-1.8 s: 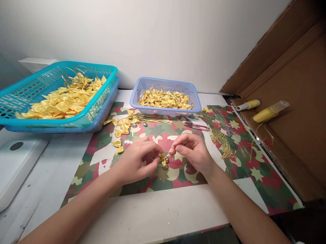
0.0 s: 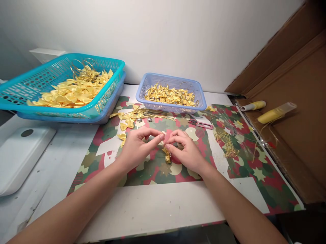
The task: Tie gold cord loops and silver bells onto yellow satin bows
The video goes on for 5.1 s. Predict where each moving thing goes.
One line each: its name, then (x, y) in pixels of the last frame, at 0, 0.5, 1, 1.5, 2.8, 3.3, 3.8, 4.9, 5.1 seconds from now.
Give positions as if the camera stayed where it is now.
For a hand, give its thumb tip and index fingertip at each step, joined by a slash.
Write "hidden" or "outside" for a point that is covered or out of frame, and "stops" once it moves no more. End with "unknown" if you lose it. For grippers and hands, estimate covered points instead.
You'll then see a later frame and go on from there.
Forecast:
yellow satin bow with gold loop and bell: (167, 156) (167, 158) (168, 158) (166, 158) (164, 157) (164, 157) (167, 143) (164, 142) (164, 140)
left hand: (164, 136)/(164, 139) (164, 136)/(163, 139) (160, 134)/(159, 136) (155, 130)/(155, 133) (157, 131)/(157, 136) (155, 130)/(155, 133) (169, 149)/(165, 156) (161, 146)/(151, 154) (159, 144)/(151, 154)
right hand: (166, 145)/(164, 149) (163, 148)/(164, 153) (165, 150)/(166, 155) (166, 150)/(167, 156) (169, 150)/(166, 155) (169, 150)/(164, 152) (173, 142)/(171, 142) (174, 144)/(168, 145) (169, 148)/(172, 150)

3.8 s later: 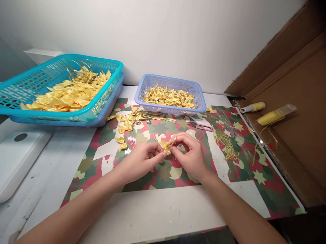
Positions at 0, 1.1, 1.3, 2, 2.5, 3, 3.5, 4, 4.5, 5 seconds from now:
left hand: (169, 153)/(165, 160) (160, 150)/(150, 159) (158, 148)/(150, 158) (160, 149)/(152, 160) (164, 151)/(155, 161) (160, 146)/(150, 159) stops
right hand: (172, 146)/(170, 146) (174, 148)/(167, 150) (169, 153)/(171, 154) (171, 147)/(171, 151) (173, 149)/(174, 158) (175, 148)/(173, 148) (172, 148)/(169, 149) (174, 148)/(174, 158) (171, 147)/(168, 148) (176, 140)/(174, 145)

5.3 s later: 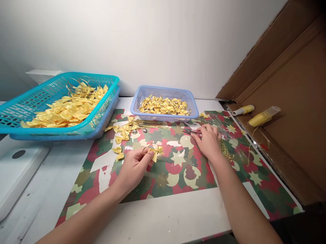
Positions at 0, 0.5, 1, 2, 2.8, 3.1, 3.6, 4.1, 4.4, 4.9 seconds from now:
yellow satin bow with gold loop and bell: (155, 152) (154, 150) (153, 150) (154, 150) (150, 145) (159, 157) (159, 156) (161, 154) (161, 157) (159, 159)
pink thread snips: (194, 131) (165, 152) (167, 152) (167, 153) (180, 140) (175, 152) (177, 146) (175, 148) (173, 150) (171, 155)
left hand: (153, 150)/(147, 165) (151, 150)/(147, 165) (149, 149)/(141, 165) (151, 151)/(144, 167) (144, 146)/(138, 161) (155, 158)/(152, 169) (157, 154)/(152, 165) (163, 154)/(160, 154) (157, 159)/(165, 151) (164, 158)/(161, 159)
right hand: (193, 134)/(197, 132) (170, 152)/(172, 160) (170, 153)/(171, 157) (171, 153)/(175, 160) (172, 144)/(175, 138) (163, 154)/(169, 160) (165, 148)/(172, 158) (164, 151)/(172, 159) (164, 152)/(165, 161) (163, 156)/(175, 164)

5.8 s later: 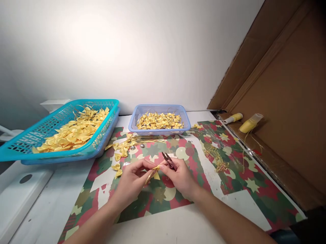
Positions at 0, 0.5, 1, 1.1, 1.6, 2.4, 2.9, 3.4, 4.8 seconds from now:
yellow satin bow with gold loop and bell: (155, 171) (163, 109) (145, 103) (143, 107) hidden hidden hidden hidden hidden
pink thread snips: (170, 162) (183, 142) (182, 147) (180, 146) (183, 148) stops
short piece of gold cord: hidden (170, 166) (170, 166) (170, 166) (170, 166) (162, 165) (159, 164) (162, 160) hidden
left hand: (158, 168)/(156, 171) (164, 106)/(161, 104) (148, 98)/(146, 97) (146, 100)/(145, 100) (142, 107)/(144, 106) (158, 170)/(158, 169) (146, 169)/(142, 176) (146, 165)/(144, 168) (164, 169)/(163, 174)
right hand: (159, 165)/(158, 170) (185, 147)/(183, 146) (184, 148)/(182, 148) (184, 148)/(182, 148) (184, 148)/(183, 146) (159, 164)/(159, 170) (167, 162)/(164, 165) (173, 156)/(173, 161) (164, 163)/(163, 168)

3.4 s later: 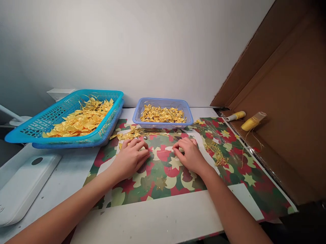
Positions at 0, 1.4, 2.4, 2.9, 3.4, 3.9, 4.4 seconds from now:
short piece of gold cord: (164, 151) hidden (161, 158) (161, 161) (159, 164) (162, 159) (162, 160)
left hand: (148, 155)/(147, 158) (166, 159)/(165, 164) (159, 153)/(157, 162) (160, 157)/(156, 166) (159, 160)/(154, 165) (159, 156)/(156, 163) (161, 156)/(156, 165)
right hand: (175, 148)/(174, 153) (166, 154)/(165, 158) (164, 157)/(166, 161) (163, 159)/(166, 163) (163, 159)/(165, 163) (161, 160)/(166, 160) (164, 157)/(167, 162)

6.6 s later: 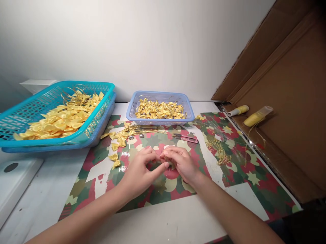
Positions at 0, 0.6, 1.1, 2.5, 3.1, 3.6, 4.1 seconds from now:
short piece of gold cord: (168, 161) (164, 159) (168, 162) (161, 154) (165, 160) (165, 160) hidden
left hand: (167, 160)/(163, 167) (158, 153)/(162, 148) (159, 155)/(159, 163) (155, 151)/(155, 155) (169, 159)/(167, 165) (168, 159)/(165, 166) (162, 150)/(165, 154)

